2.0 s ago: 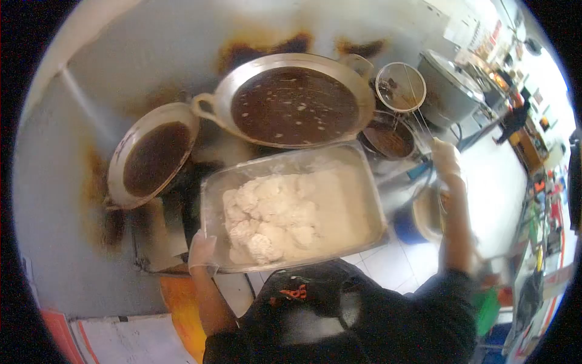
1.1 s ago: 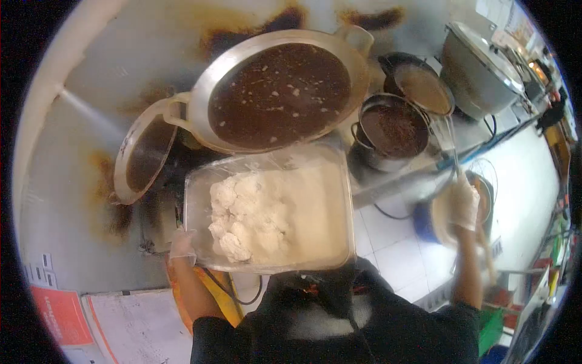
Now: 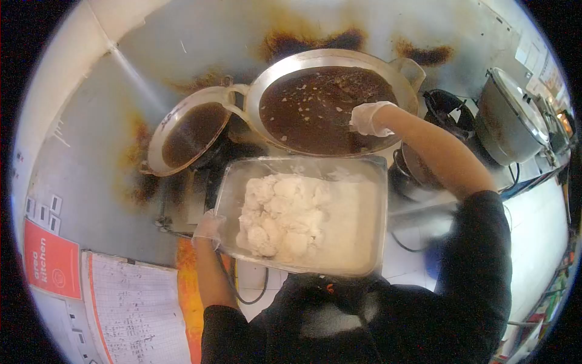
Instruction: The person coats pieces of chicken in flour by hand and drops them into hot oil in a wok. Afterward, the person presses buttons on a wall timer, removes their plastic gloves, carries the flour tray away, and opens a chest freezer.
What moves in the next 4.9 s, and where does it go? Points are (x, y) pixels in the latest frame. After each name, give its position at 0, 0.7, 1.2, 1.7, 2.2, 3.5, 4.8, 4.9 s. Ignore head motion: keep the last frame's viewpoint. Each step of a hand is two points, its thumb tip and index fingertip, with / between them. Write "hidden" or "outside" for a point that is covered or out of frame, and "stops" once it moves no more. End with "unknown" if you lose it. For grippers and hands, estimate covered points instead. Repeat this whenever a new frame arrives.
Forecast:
round mesh strainer with long handle: (344, 98) (291, 115) (415, 84) (436, 157) (425, 157) stops
flour-coated chicken piece: hidden hidden hidden (290, 192) (308, 194) (351, 125) hidden hidden
left hand: (223, 218)/(221, 217) (222, 222)/(221, 215) (213, 208)/(206, 200) (296, 199)/(295, 190) (312, 190)/(313, 191) (347, 115)/(347, 103) (248, 200)/(242, 193) (250, 197)/(243, 188)
right hand: (376, 131)/(376, 127) (364, 131)/(370, 136) (457, 158)/(456, 146) (454, 214)/(454, 210) (467, 205)/(479, 194) (361, 240)/(351, 230) (353, 238)/(345, 221) (351, 235)/(343, 218)

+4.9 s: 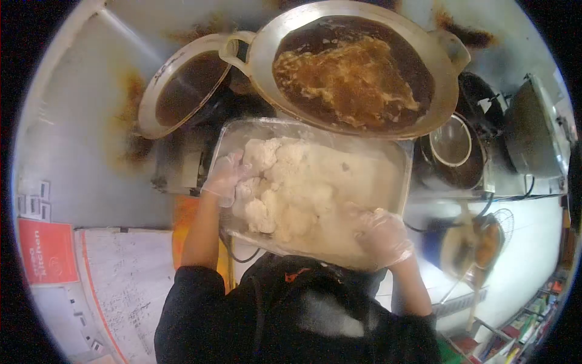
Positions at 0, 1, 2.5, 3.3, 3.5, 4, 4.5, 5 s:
handful of flour-coated chicken pieces: (358, 223) (311, 193) (309, 190) (308, 187) (314, 184) (306, 179) (309, 182) (301, 180)
left hand: (249, 164)/(241, 152) (255, 179)/(251, 171) (248, 157)/(251, 143) (300, 196)/(304, 191) (274, 170)/(273, 168) (269, 162)/(263, 149) (252, 157)/(250, 142) (284, 178)/(284, 168)
right hand: (362, 231)/(356, 209) (309, 207)/(314, 182) (308, 201)/(302, 193) (299, 196)/(293, 178) (312, 195)/(314, 176) (307, 188)/(312, 167) (304, 193)/(314, 179) (293, 185)/(308, 177)

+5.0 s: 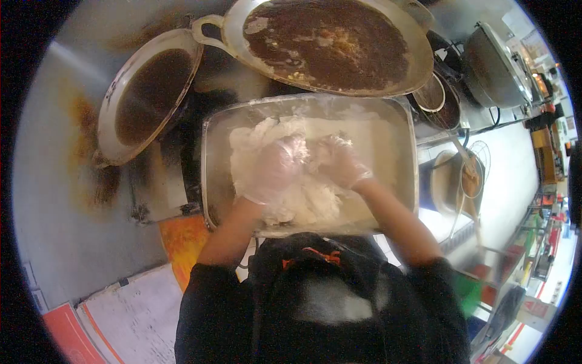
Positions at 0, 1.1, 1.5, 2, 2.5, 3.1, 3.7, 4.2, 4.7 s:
handful of flour-coated chicken pieces: (319, 153) (312, 156) (311, 152) (313, 154) (314, 153) (303, 157) (302, 152) (302, 150) (308, 150)
left hand: (304, 154)/(299, 145) (266, 139)/(263, 131) (266, 146)/(258, 136) (256, 136)/(255, 127) (307, 149)/(310, 133) (298, 175)/(304, 163) (228, 135)/(234, 132) stops
right hand: (314, 160)/(323, 149) (312, 164)/(303, 153) (313, 166)/(304, 149) (318, 165)/(308, 149) (307, 166)/(310, 140) (301, 162)/(305, 149) (306, 167)/(302, 152) (305, 163)/(300, 151) (305, 163)/(308, 142)

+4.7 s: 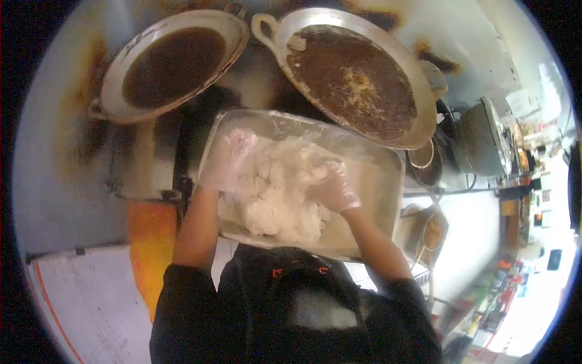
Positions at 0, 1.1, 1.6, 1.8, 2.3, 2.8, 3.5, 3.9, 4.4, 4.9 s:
handful of flour-coated chicken pieces: (315, 175) (346, 69) (319, 65) hidden hidden hidden hidden hidden hidden hidden
handful of flour-coated chicken pieces: hidden hidden hidden hidden hidden (315, 191) (323, 192) (327, 180) (313, 187) (311, 197)
flour-coated chicken piece: hidden (245, 187) (245, 187) (245, 187) (247, 188) (244, 193) (247, 190) (252, 156) (270, 169) (274, 154)
left hand: (244, 140)/(250, 138) (246, 138)/(247, 137) (244, 139)/(248, 141) (244, 142)/(246, 142) (249, 181)/(246, 174) (253, 185)/(246, 181) (255, 183)/(256, 178) (246, 143)/(249, 141) (264, 169)/(266, 163) (259, 154)/(263, 150)
right hand: (309, 185)/(316, 167) (351, 70)/(342, 53) (311, 28)/(316, 24) (285, 97)/(281, 91) (272, 154)/(282, 154) (319, 199)/(306, 179) (329, 209)/(326, 184) (336, 191)/(334, 177) (317, 199)/(324, 180) (319, 214)/(315, 187)

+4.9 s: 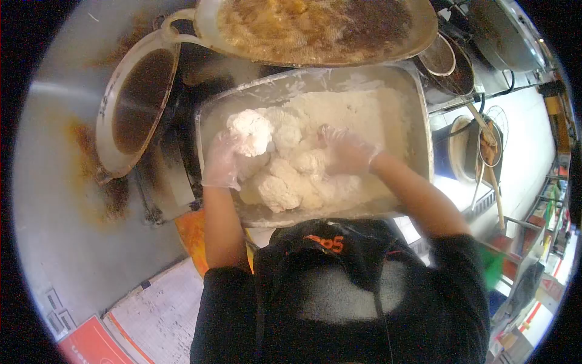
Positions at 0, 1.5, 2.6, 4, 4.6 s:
handful of flour-coated chicken pieces: (315, 158) (345, 16) hidden hidden hidden
handful of flour-coated chicken pieces: hidden hidden (295, 140) (331, 140) (323, 133)
flour-coated chicken piece: hidden hidden (263, 136) (248, 130) (251, 126)
left hand: (241, 138)/(246, 130) (251, 125)/(255, 122) (265, 147)/(261, 129) (244, 128)/(249, 116) (255, 138)/(252, 124)
right hand: (329, 174)/(317, 144) (378, 13)/outside (300, 151)/(293, 137) (347, 159)/(331, 139) (322, 140)/(325, 132)

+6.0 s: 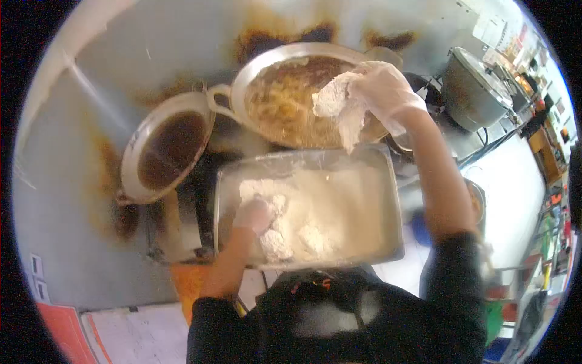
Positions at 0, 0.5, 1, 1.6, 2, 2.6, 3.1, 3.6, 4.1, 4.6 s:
handful of flour-coated chicken pieces: (342, 105) (363, 91) hidden hidden hidden hidden hidden hidden hidden hidden
flour-coated chicken piece: (273, 207) (272, 198) (327, 89) (338, 77) hidden hidden hidden hidden hidden hidden
flour-coated chicken piece: (276, 245) (276, 245) (276, 245) (276, 245) (276, 245) (272, 230) (294, 214) (305, 213) (296, 220) (326, 217)
left hand: (267, 211)/(262, 208) (257, 205)/(250, 198) (322, 74)/(317, 70) (340, 72)/(336, 70) (257, 233)/(255, 223) (278, 237)/(276, 228) (294, 221)/(292, 205) (308, 217)/(308, 208) (266, 216)/(254, 211) (267, 215)/(263, 205)
right hand: (355, 89)/(352, 87) (364, 79)/(363, 77) (368, 218)/(363, 203) (362, 235)/(355, 218) (327, 236)/(315, 223) (329, 232)/(321, 223) (329, 209)/(331, 202) (318, 213)/(315, 210) (307, 220)/(298, 205) (329, 214)/(329, 207)

